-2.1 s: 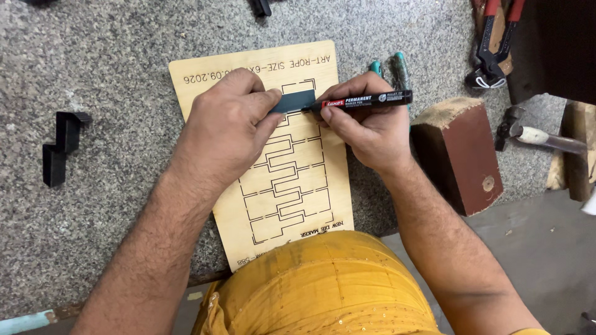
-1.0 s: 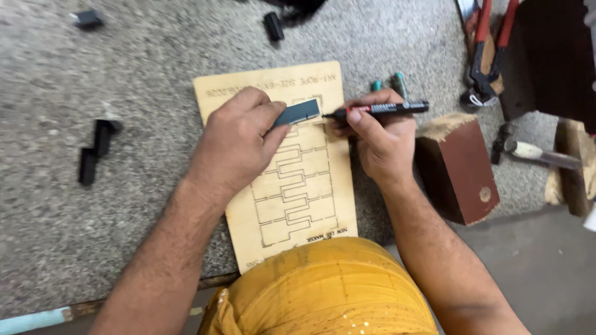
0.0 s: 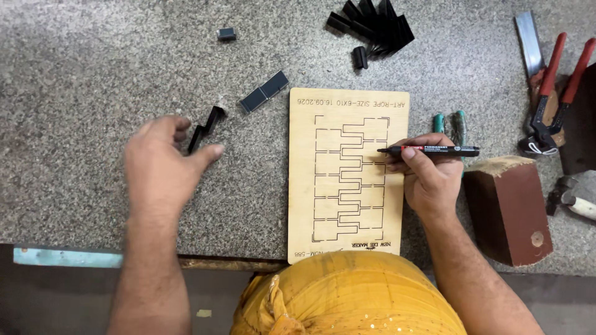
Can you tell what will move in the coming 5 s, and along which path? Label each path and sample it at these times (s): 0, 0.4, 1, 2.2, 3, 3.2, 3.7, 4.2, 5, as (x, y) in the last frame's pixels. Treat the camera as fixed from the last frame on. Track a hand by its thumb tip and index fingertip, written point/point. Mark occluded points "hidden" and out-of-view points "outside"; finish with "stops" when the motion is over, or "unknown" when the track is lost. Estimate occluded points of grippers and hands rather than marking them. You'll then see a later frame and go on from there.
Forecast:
black permanent marker: (430, 151) (432, 150) (433, 150) (436, 152) (359, 157) (351, 158) (377, 163) (358, 177) (368, 197)
stack of bent dark metal strips: (205, 128) (204, 129) (211, 141) (314, 160) (323, 165) (329, 165) (325, 157) (326, 177) (328, 179)
left hand: (213, 147)/(186, 127) (198, 146)/(189, 135) (215, 172)/(202, 155) (309, 171)/(302, 128) (321, 181)/(311, 130) (329, 188)/(323, 129) (325, 168)/(320, 140) (320, 191)/(309, 163) (326, 206)/(328, 198)
right hand: (410, 152)/(417, 144) (412, 151)/(420, 143) (414, 150)/(421, 142) (415, 150)/(421, 144) (346, 172)/(349, 164) (345, 164)/(349, 154) (354, 179)/(368, 164) (348, 197)/(348, 169) (359, 206)/(364, 193)

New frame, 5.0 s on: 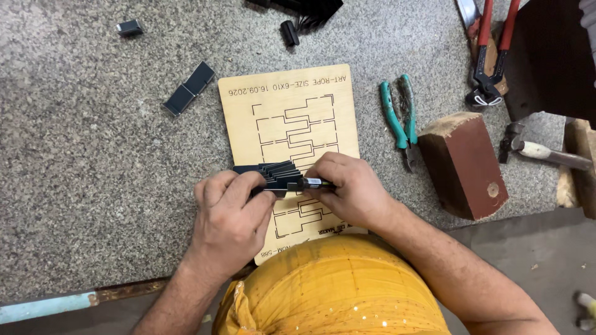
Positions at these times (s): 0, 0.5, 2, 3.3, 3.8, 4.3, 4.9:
black permanent marker: (317, 183) (368, 118) (378, 111) (365, 108) (373, 115) stops
bent dark metal strip: (277, 187) (312, 136) (307, 115) (305, 117) (218, 75) (172, 104) (172, 104)
left hand: (272, 204)/(272, 196) (305, 149)/(310, 135) (304, 114)/(305, 105) (302, 116)/(303, 109) (215, 83)/(213, 65) (165, 96)/(152, 82) (271, 198)/(267, 181)
right hand: (309, 194)/(311, 181) (348, 140)/(354, 134) (356, 119)/(357, 107) (340, 118)/(343, 108) (353, 123)/(354, 113) stops

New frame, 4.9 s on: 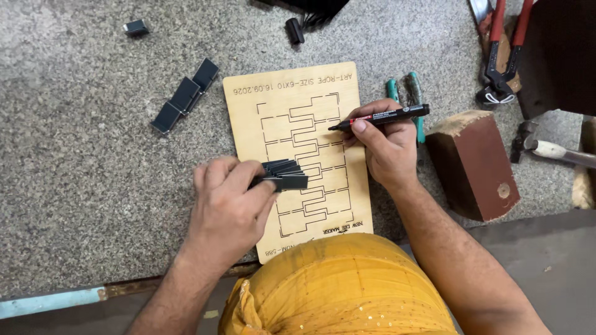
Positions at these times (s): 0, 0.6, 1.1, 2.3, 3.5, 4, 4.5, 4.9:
black permanent marker: (380, 118) (384, 115) (390, 115) (377, 110) (388, 107) (387, 107) (386, 104) (389, 102)
bent dark metal strip: (277, 183) (300, 142) (318, 109) (314, 114) (164, 85) (178, 108) stops
bent dark metal strip: hidden hidden hidden hidden hidden hidden (281, 175) (307, 135)
left hand: (277, 199)/(273, 183) (305, 165)/(301, 160) (314, 111)/(313, 102) (310, 113)/(311, 103) (160, 86)/(152, 75) (163, 111)/(148, 97) (280, 192)/(274, 178) (302, 148)/(289, 146)
right hand: (360, 123)/(361, 114) (367, 119)/(366, 111) (378, 117)/(376, 108) (349, 119)/(354, 106) (369, 112)/(373, 103) (368, 111)/(372, 101) (367, 109)/(371, 100) (370, 107)/(373, 98)

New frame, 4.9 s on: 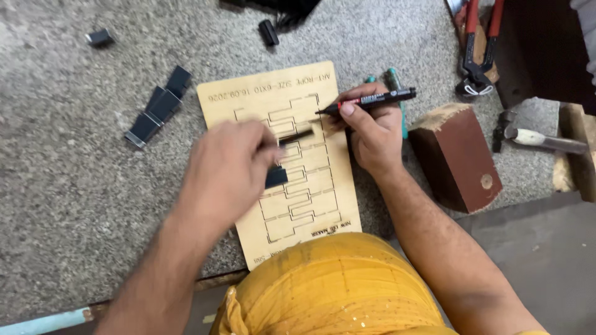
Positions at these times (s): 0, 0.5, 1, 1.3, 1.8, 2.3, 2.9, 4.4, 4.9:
black permanent marker: (367, 102) (374, 107) (371, 107) (365, 107) (358, 110) (360, 109) (370, 107) stops
bent dark metal strip: (287, 140) (296, 115) (296, 116) (295, 116) (295, 118) (296, 118) (144, 100) (152, 122) (152, 122)
bent dark metal strip: hidden hidden hidden hidden hidden hidden hidden (256, 122) (300, 114)
left hand: (282, 153)/(269, 152) (292, 107)/(295, 100) (291, 111)/(295, 104) (289, 112)/(294, 105) (290, 114)/(294, 106) (289, 115)/(294, 109) (135, 106)/(131, 91) (263, 133)/(249, 127) (295, 117)/(293, 109)
right hand: (349, 108)/(351, 98) (356, 110)/(359, 101) (350, 113)/(354, 102) (339, 116)/(343, 105) (331, 120)/(336, 109) (334, 118)/(339, 107) (354, 112)/(356, 103) stops

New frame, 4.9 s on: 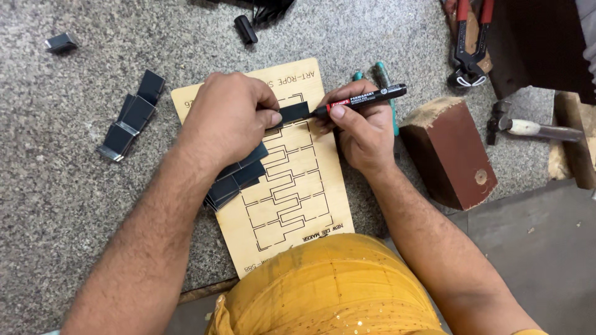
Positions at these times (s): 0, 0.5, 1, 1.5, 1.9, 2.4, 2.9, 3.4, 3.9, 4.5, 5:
black permanent marker: (358, 101) (356, 103) (351, 106) (346, 110) (346, 109) (356, 105) (356, 106) (351, 105) (354, 105) (357, 109) (349, 112)
bent dark metal strip: (284, 114) (280, 117) (280, 118) (281, 119) (280, 119) (257, 104) (113, 126) (108, 129) stops
bent dark metal strip: (241, 161) (241, 161) (241, 161) (241, 161) (241, 161) (241, 161) (241, 161) (240, 160) (273, 128) (279, 121) (279, 122)
left hand: (279, 118)/(276, 109) (277, 119)/(274, 110) (276, 119)/(273, 109) (275, 119)/(273, 110) (272, 120)/(272, 111) (245, 110)/(241, 97) (109, 136)/(90, 119) (239, 179)/(215, 151) (272, 140)/(260, 133) (274, 122)/(275, 110) (274, 123)/(275, 111)
right hand: (338, 108)/(339, 98) (338, 109)/(338, 99) (325, 116)/(330, 105) (317, 120)/(323, 108) (317, 120)/(323, 108) (335, 111)/(338, 100) (337, 113)/(342, 102) (334, 113)/(337, 102) (338, 113)/(339, 103) (340, 115)/(340, 105) (323, 121)/(329, 110)

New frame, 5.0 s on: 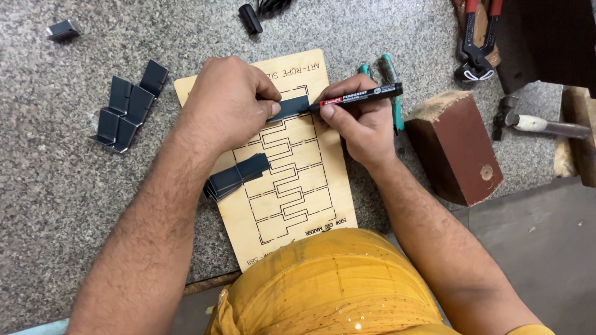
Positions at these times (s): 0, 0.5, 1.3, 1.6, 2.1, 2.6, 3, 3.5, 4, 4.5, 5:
bent dark metal strip: (283, 109) (283, 109) (251, 90) (95, 96) (106, 109) stops
bent dark metal strip: hidden hidden hidden hidden hidden (245, 142) (280, 112) stops
left hand: (278, 108)/(279, 97) (278, 107)/(279, 96) (239, 94)/(238, 77) (82, 103)/(70, 89) (185, 164)/(165, 143) (245, 150)/(236, 141) (275, 115)/(269, 104) (278, 109)/(277, 96) stops
right hand: (328, 108)/(334, 97) (323, 111)/(328, 98) (339, 101)/(341, 91) (340, 100)/(345, 90) (341, 100)/(345, 90) (339, 100)/(342, 89) (340, 100)/(341, 90) (340, 101)/(342, 90) (334, 103)/(338, 92) (321, 111)/(328, 100) (321, 110)/(327, 99)

